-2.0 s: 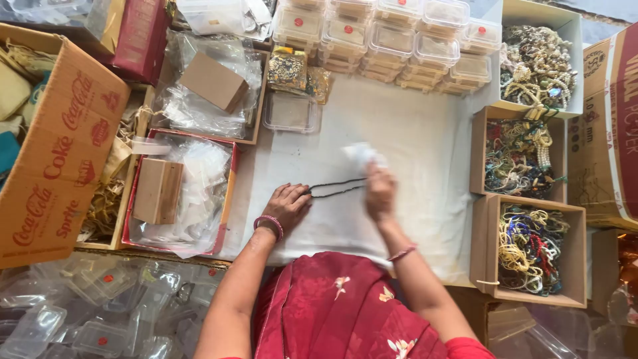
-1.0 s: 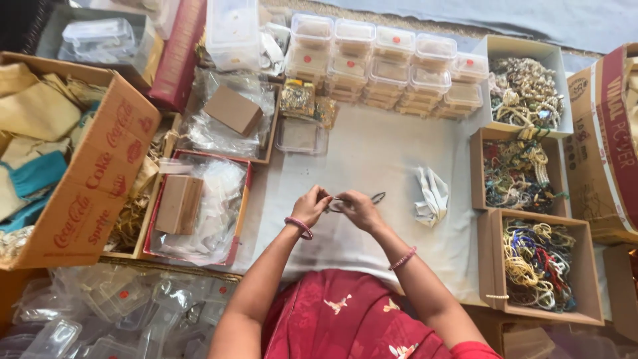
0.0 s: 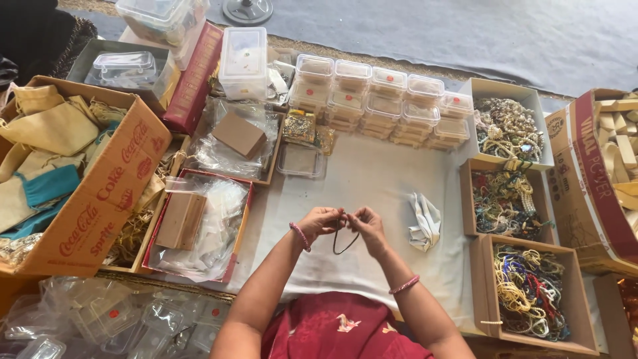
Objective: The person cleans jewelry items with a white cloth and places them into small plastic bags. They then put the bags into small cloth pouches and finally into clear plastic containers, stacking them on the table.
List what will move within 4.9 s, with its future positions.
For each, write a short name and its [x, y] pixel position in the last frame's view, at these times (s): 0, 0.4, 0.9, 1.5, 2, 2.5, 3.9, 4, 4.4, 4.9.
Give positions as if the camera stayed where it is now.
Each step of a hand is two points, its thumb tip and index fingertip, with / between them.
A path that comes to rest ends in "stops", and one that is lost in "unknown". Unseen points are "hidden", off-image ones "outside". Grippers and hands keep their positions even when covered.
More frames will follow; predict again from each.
black bead necklace: [345, 234] [339, 232] [338, 221] [344, 222] [351, 227] hidden [357, 221] [356, 222] [356, 225] [355, 229]
left hand: [340, 208]/[344, 218] [344, 215]/[336, 226] [332, 199]/[338, 203] [345, 228]/[343, 226] [345, 227]/[345, 224] [345, 233]/[343, 229] [175, 245]/[162, 247] [188, 250]/[170, 249] [189, 257]/[178, 255] [153, 265]/[158, 254]
right hand: [350, 215]/[352, 218] [341, 227]/[343, 225] [347, 227]/[347, 224] [353, 220]/[349, 215] [358, 219]/[350, 211] [356, 214]/[340, 218] [361, 212]/[352, 210] [361, 213]/[351, 211] [361, 215]/[351, 214] [360, 219]/[350, 217]

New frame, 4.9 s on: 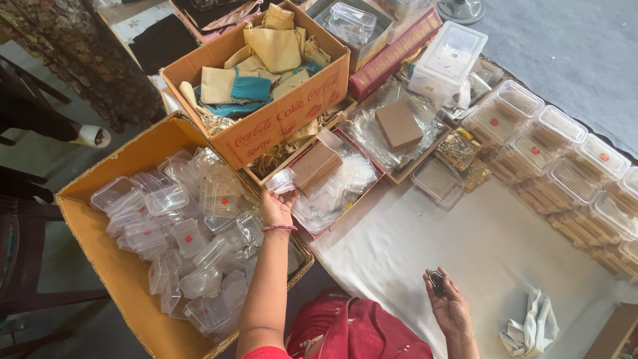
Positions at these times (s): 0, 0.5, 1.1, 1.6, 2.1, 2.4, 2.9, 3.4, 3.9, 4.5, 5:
black bead necklace: [438, 282] [431, 282] [424, 278] [414, 288] [425, 289] [422, 288] [432, 280] [443, 271] [440, 259] [438, 245] [444, 268]
small clear zip bag: [282, 182] [374, 197] [438, 260] [426, 264] [427, 277] [427, 283] [430, 275] [433, 267] [438, 258] [438, 245] [453, 264]
left hand: [270, 188]/[278, 182] [362, 204]/[364, 202] [428, 263]/[437, 255] [431, 276]/[430, 261] [427, 280]/[426, 275] [417, 309]/[447, 265] [421, 288]/[434, 271] [424, 272]/[432, 253] [440, 264]/[444, 245] [447, 261]/[447, 239] [451, 245]/[454, 240]
right hand: [449, 278]/[439, 269] [443, 278]/[435, 268] [438, 270]/[430, 264] [419, 275]/[418, 277] [429, 277]/[425, 281] [428, 275]/[424, 279] [422, 275]/[420, 276] [450, 265]/[446, 260] [443, 256]/[446, 248] [457, 252]/[462, 247] [462, 263]/[459, 252]

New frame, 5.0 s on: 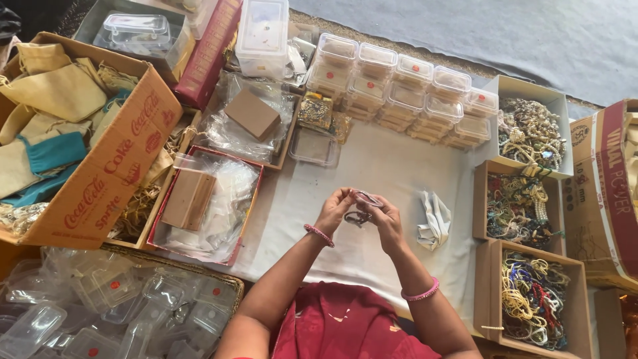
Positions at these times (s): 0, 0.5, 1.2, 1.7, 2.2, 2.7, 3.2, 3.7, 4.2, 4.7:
black bead necklace: [357, 215] [354, 212] [354, 218] [357, 218] [352, 223] [351, 229] [362, 224] [358, 226] [358, 227] [362, 223]
small clear zip bag: [362, 207] [356, 209] [358, 214] [358, 216] [354, 219] [359, 224] [365, 213] [361, 218] stops
left hand: [351, 193]/[354, 186] [351, 199]/[355, 199] [354, 205]/[357, 205] [359, 213]/[363, 211] [354, 207]/[358, 206] [355, 209]/[359, 208] [361, 217]/[360, 214] [357, 218]/[358, 210] [354, 211]/[358, 213] [360, 216]/[362, 211]
right hand: [367, 203]/[361, 195] [362, 213]/[366, 203] [360, 218]/[365, 208] [361, 217]/[361, 211] [359, 220]/[361, 211] [354, 228]/[357, 218] [374, 214]/[373, 201] [367, 221]/[365, 209] [372, 215]/[366, 210] [369, 218]/[370, 215]

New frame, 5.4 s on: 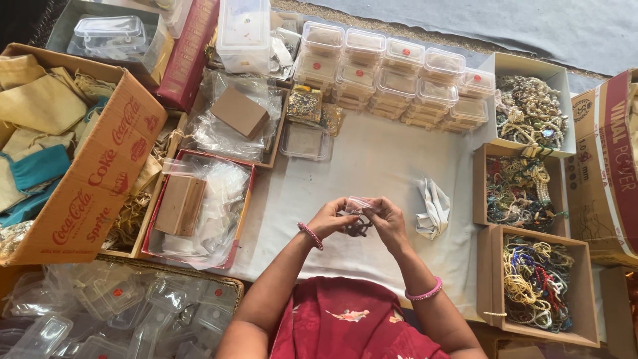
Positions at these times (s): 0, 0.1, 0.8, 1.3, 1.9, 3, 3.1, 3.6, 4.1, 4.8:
black bead necklace: [356, 224] [357, 224] [346, 211] [348, 222] [341, 217] [377, 209] [377, 209] [376, 214] [374, 221] [369, 217]
small clear zip bag: [357, 216] [358, 217] [349, 203] [351, 214] [343, 216] [377, 209] [377, 209] [376, 214] [374, 221] [369, 217]
beige cloth pouch: [8, 182] [8, 182] [8, 182] [8, 182] [8, 182] [8, 182] outside [2, 170] [327, 189] [325, 192]
left hand: [357, 214]/[358, 209] [357, 218]/[360, 211] [350, 205]/[347, 196] [351, 207]/[352, 202] [339, 207]/[344, 204] outside outside outside [318, 165]/[325, 157] [348, 199]/[343, 198]
right hand: [365, 208]/[367, 207] [365, 209]/[366, 205] [356, 221]/[360, 206] [361, 212]/[358, 206] [350, 227]/[353, 213] [386, 206]/[379, 202] [385, 204]/[378, 202] [386, 210]/[378, 208] [383, 218]/[375, 213] [376, 215]/[374, 209]

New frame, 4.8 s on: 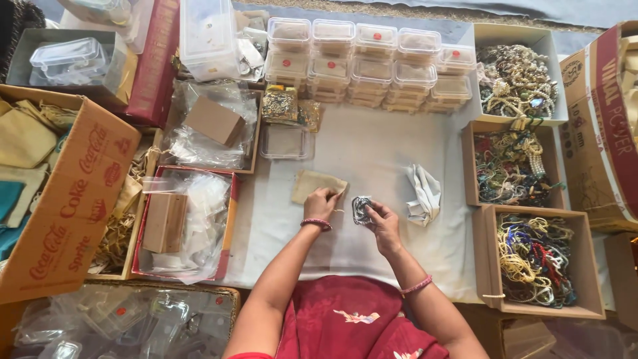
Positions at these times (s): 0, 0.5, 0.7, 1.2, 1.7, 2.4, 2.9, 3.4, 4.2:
black bead necklace: [362, 210] [348, 223] hidden hidden hidden hidden hidden hidden hidden
small clear zip bag: [362, 210] [348, 223] [345, 222] hidden hidden hidden hidden hidden hidden
beige cloth pouch: [318, 188] [325, 190] [324, 190] [325, 191] [327, 191] [327, 189] [326, 189] [337, 176] [342, 207]
left hand: [339, 194]/[334, 194] [343, 209]/[341, 206] [336, 217]/[337, 209] [332, 224]/[327, 212] [328, 220]/[325, 216] [330, 221]/[325, 217] [327, 221]/[323, 212] [319, 176]/[321, 172] [326, 233]/[324, 228]
right hand: [368, 208]/[366, 201] [346, 212]/[346, 209] [349, 214]/[351, 211] [342, 209]/[337, 202] [343, 205]/[339, 200] [329, 204]/[326, 193] [328, 200]/[326, 192] [350, 178]/[347, 170] [354, 229]/[346, 220]

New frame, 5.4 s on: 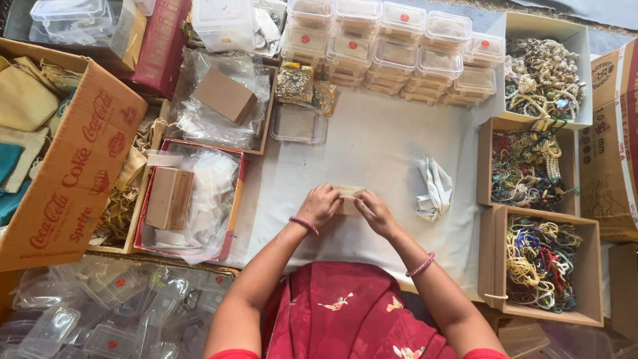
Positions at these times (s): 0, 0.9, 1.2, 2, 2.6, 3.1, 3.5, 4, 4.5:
beige cloth pouch: [348, 199] [349, 201] [348, 198] [365, 178] [371, 179] [345, 189] [367, 193] [366, 185] [352, 185]
clear plastic container with red sticker: [216, 285] [216, 285] [216, 285] [209, 289] [204, 291] [294, 229] [349, 210] [342, 200] [337, 193]
left hand: [341, 201]/[339, 198] [338, 195]/[340, 189] [341, 192]/[343, 187] [126, 268]/[110, 282] [211, 272]/[195, 265] [306, 215]/[297, 203] [345, 191]/[345, 182] [339, 209]/[327, 179] [343, 195]/[338, 180]
right hand: [355, 203]/[354, 199] [351, 202]/[355, 185] [353, 200]/[352, 180] [371, 177]/[367, 171] [376, 178]/[375, 174] [354, 200]/[349, 196] [367, 217]/[371, 204] [366, 202]/[371, 194] [349, 204]/[355, 193]

